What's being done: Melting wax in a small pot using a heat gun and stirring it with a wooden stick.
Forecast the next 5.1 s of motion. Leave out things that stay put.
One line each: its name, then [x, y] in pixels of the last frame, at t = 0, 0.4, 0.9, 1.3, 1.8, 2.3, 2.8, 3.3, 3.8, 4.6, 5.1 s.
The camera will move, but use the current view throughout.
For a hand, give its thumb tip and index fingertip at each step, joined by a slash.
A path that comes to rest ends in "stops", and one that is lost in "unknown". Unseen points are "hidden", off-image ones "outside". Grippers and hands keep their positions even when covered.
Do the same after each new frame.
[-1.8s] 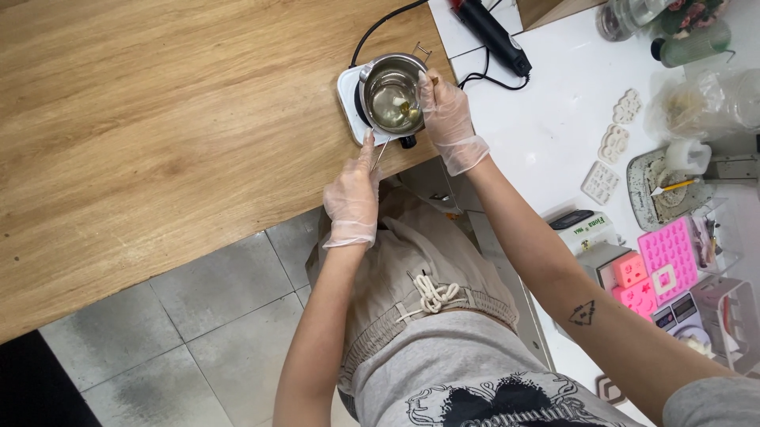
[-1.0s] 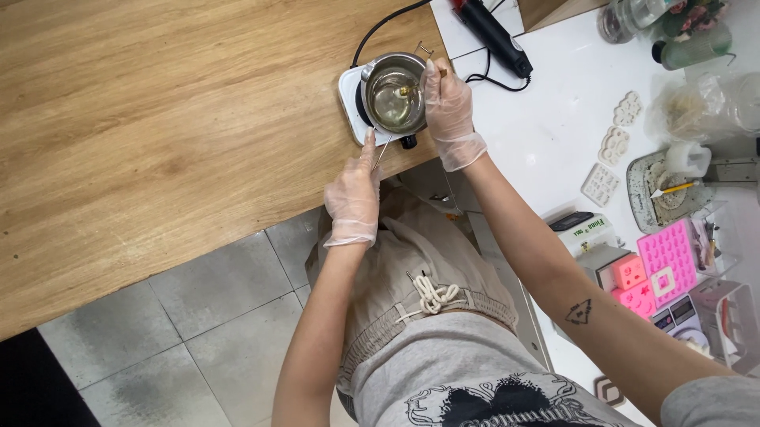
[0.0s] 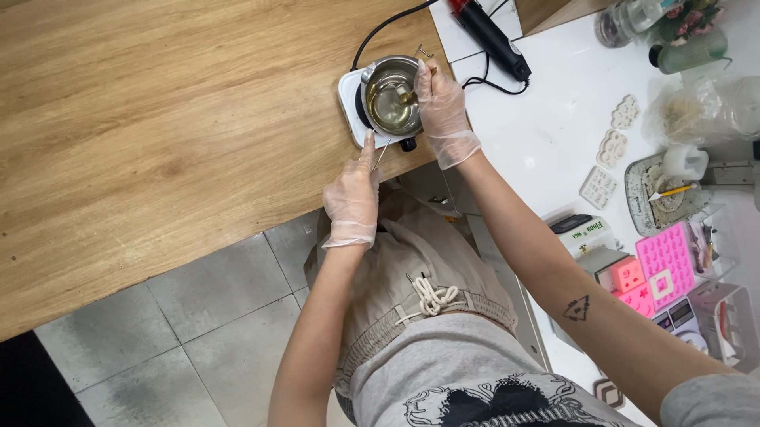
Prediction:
right hand: [420, 66]/[420, 73] [420, 61]/[420, 63] [428, 60]/[427, 63] [428, 59]/[425, 65] [416, 64]/[416, 76] [417, 60]/[418, 73] [420, 63]/[418, 76] [420, 70]/[420, 83] [416, 76]/[419, 88] stops

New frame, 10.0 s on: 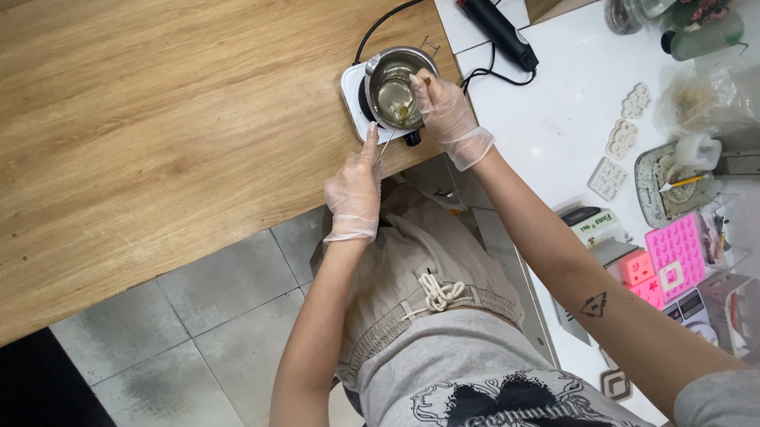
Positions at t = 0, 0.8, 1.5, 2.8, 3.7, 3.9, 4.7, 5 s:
thin gold stirring spoon: [416, 96] [423, 85] [425, 80] [427, 84] [422, 79] [425, 79] stops
right hand: [414, 78]/[416, 89] [420, 67]/[420, 79] [423, 60]/[424, 75] [426, 62]/[426, 72] [424, 60]/[425, 74] [426, 59]/[427, 73] [424, 62]/[426, 75] [428, 65]/[430, 79]

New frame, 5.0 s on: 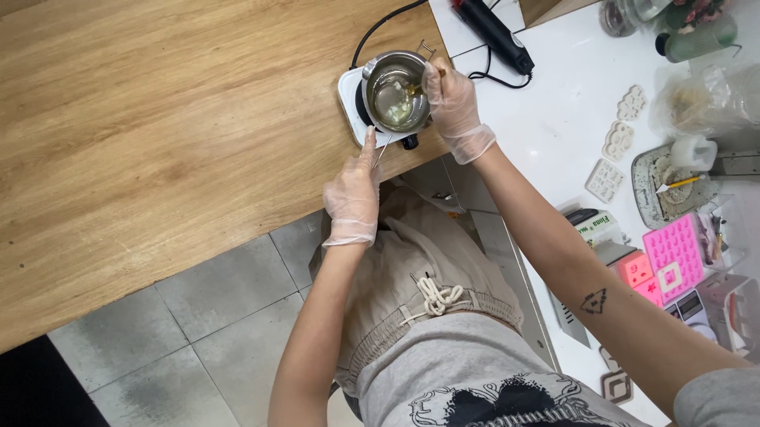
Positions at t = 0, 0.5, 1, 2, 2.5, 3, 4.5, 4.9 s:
thin gold stirring spoon: [425, 83] [415, 81] [420, 77] [428, 69] [414, 74] [416, 77] [411, 69] [410, 72]
right hand: [424, 66]/[427, 79] [421, 62]/[420, 77] [424, 61]/[423, 73] [441, 39]/[430, 63] [415, 60]/[417, 69] [416, 62]/[417, 75] [413, 47]/[414, 60] [410, 56]/[411, 71]

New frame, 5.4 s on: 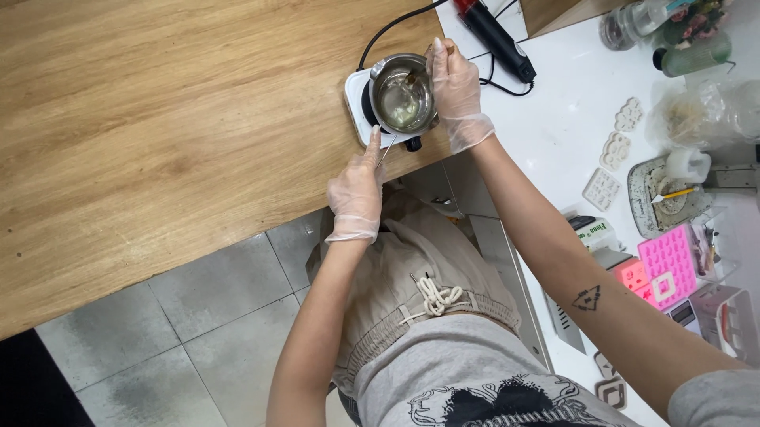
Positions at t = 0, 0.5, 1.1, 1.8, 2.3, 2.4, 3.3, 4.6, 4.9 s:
thin gold stirring spoon: [427, 66] [428, 85] [428, 86] [419, 97] [419, 91] [421, 90] [425, 99] [426, 85] [420, 91]
right hand: [432, 46]/[427, 65] [429, 64]/[426, 89] [432, 71]/[429, 81] [422, 81]/[417, 99] [421, 76]/[415, 91] [421, 75]/[416, 87] [433, 78]/[423, 89] [424, 75]/[424, 80] [427, 74]/[425, 83]

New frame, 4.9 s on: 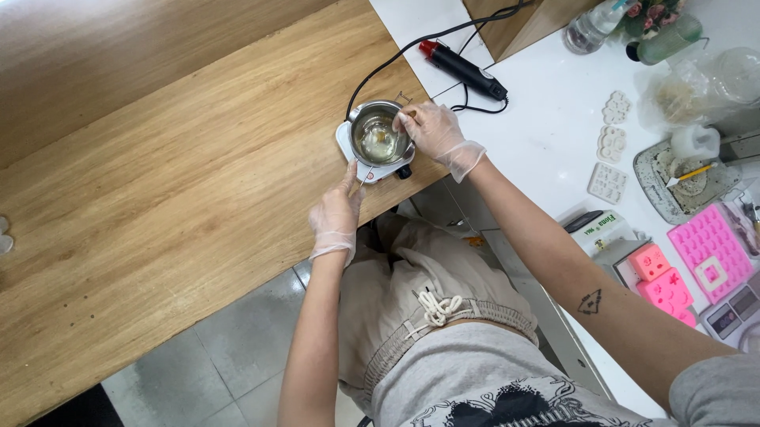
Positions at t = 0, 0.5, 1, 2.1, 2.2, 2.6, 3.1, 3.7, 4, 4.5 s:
thin gold stirring spoon: [398, 128] [404, 115] [392, 115] [405, 108] [398, 122] [395, 116] [399, 124] [398, 112] [391, 123] [392, 119]
right hand: [401, 113]/[402, 120] [411, 109]/[411, 109] [406, 102]/[405, 113] [411, 94]/[412, 109] [407, 97]/[408, 113] [405, 96]/[404, 109] [405, 99]/[404, 115] [405, 99]/[407, 105] [400, 97]/[396, 113] [392, 105]/[392, 116]

